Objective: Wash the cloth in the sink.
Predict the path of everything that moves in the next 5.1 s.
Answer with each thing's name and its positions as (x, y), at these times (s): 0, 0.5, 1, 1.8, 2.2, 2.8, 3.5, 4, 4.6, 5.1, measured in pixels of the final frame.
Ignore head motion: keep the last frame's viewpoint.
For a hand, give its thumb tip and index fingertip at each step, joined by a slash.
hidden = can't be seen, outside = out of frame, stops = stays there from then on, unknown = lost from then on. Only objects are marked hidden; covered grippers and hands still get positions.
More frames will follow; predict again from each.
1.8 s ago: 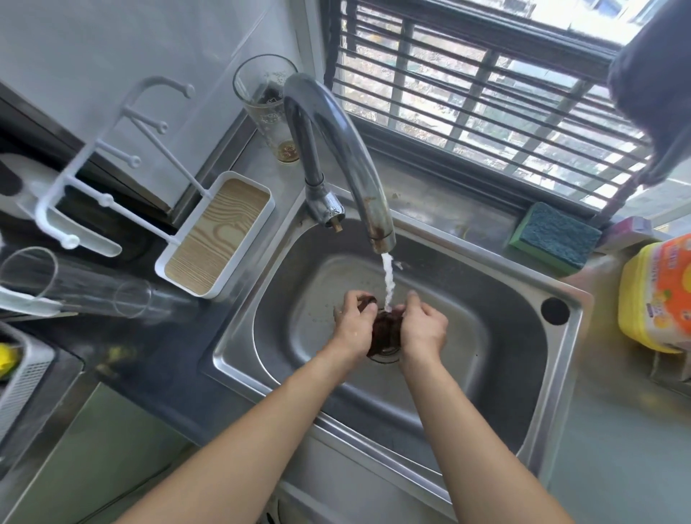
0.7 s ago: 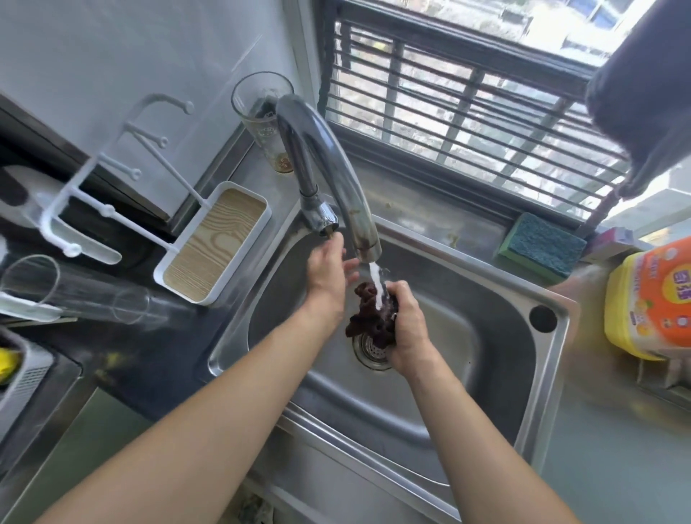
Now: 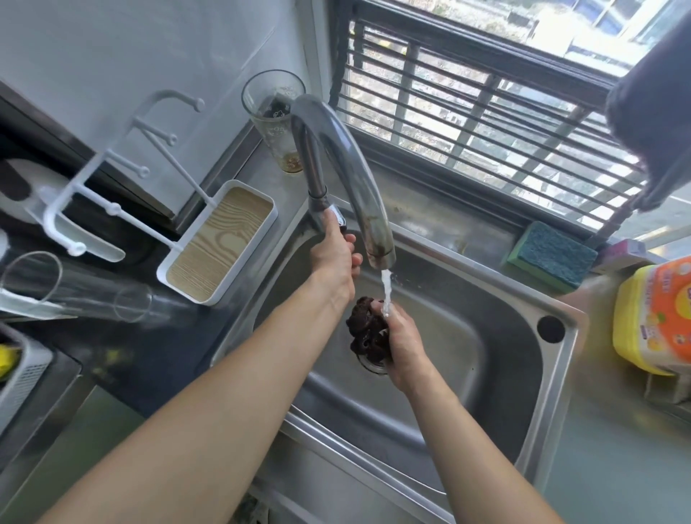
dark brown cloth: (368, 330) (373, 331) (374, 336) (376, 318) (371, 314) (362, 327) (360, 355) (365, 350) (377, 357) (366, 355)
left hand: (336, 228)/(348, 242) (333, 227)/(354, 240) (355, 328)/(368, 299) (372, 327)/(387, 320) (369, 355)/(370, 294) (342, 344)/(352, 333) (335, 350)/(338, 350) (379, 371)/(355, 370) (356, 338)/(376, 327) (341, 351)/(346, 345)
right hand: (371, 305)/(365, 307) (373, 304)/(374, 306) (395, 324)/(381, 311) (367, 342)/(371, 299) (379, 317)/(374, 297) (394, 330)/(372, 318) (361, 384)/(367, 376) (368, 354)/(376, 342) (371, 344)/(355, 354) (365, 374)/(373, 371)

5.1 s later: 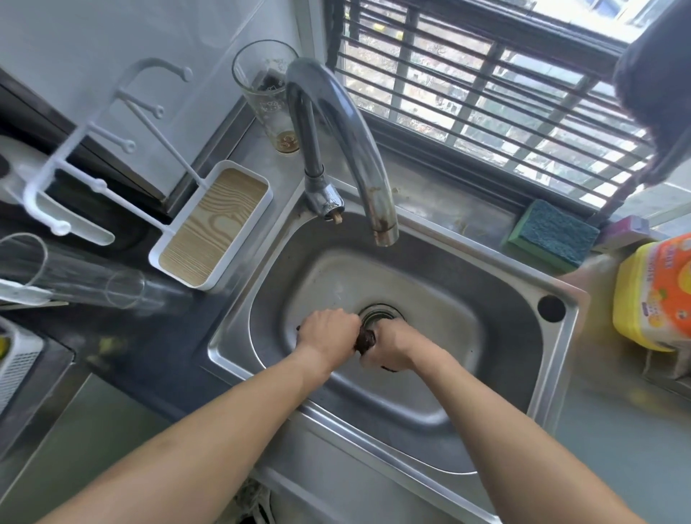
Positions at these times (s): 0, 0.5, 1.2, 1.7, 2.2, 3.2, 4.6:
dark brown cloth: (365, 339) (370, 346) (383, 349) (364, 345) (375, 347) (388, 341) (396, 316)
left hand: (340, 335)/(345, 329) (371, 372)/(360, 364) (366, 325)/(381, 321) (342, 340)/(345, 333) (369, 360)/(356, 367) (378, 360)/(379, 356) (375, 302)/(384, 307)
right hand: (364, 358)/(372, 354) (375, 344)/(379, 335) (358, 339)/(349, 341) (362, 370)/(374, 371) (381, 344)/(382, 337) (387, 348)/(398, 327) (402, 306)/(406, 309)

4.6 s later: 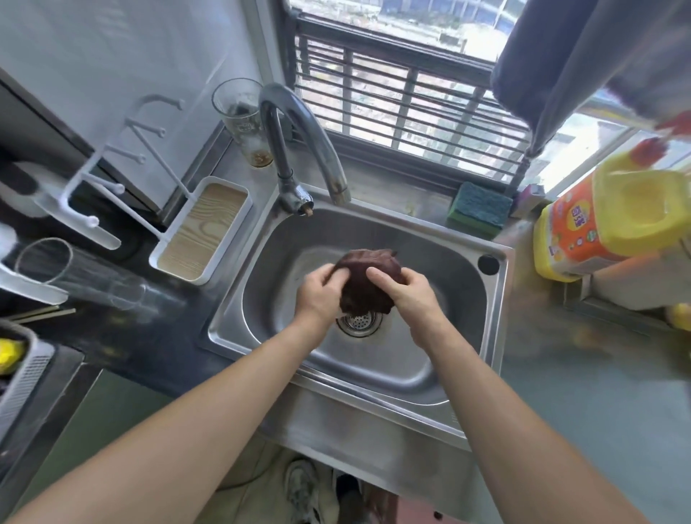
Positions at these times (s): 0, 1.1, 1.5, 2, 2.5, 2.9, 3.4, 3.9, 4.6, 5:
dark brown cloth: (365, 281) (365, 294) (352, 295) (355, 293) (346, 286) (369, 289) (441, 282) (566, 342) stops
left hand: (346, 271)/(354, 276) (324, 265)/(315, 275) (322, 308)/(303, 244) (309, 266)/(309, 277) (339, 271)/(345, 269) (338, 267)/(354, 261) (414, 273)/(413, 268) (543, 332)/(533, 325) (527, 296)/(523, 290) (553, 293)/(555, 291)
right hand: (368, 270)/(373, 275) (436, 263)/(438, 270) (398, 312)/(401, 291) (398, 272)/(410, 290) (382, 281)/(366, 279) (399, 273)/(389, 287) (481, 284)/(487, 268) (608, 330)/(627, 326) (625, 341)/(640, 340) (586, 322)/(593, 333)

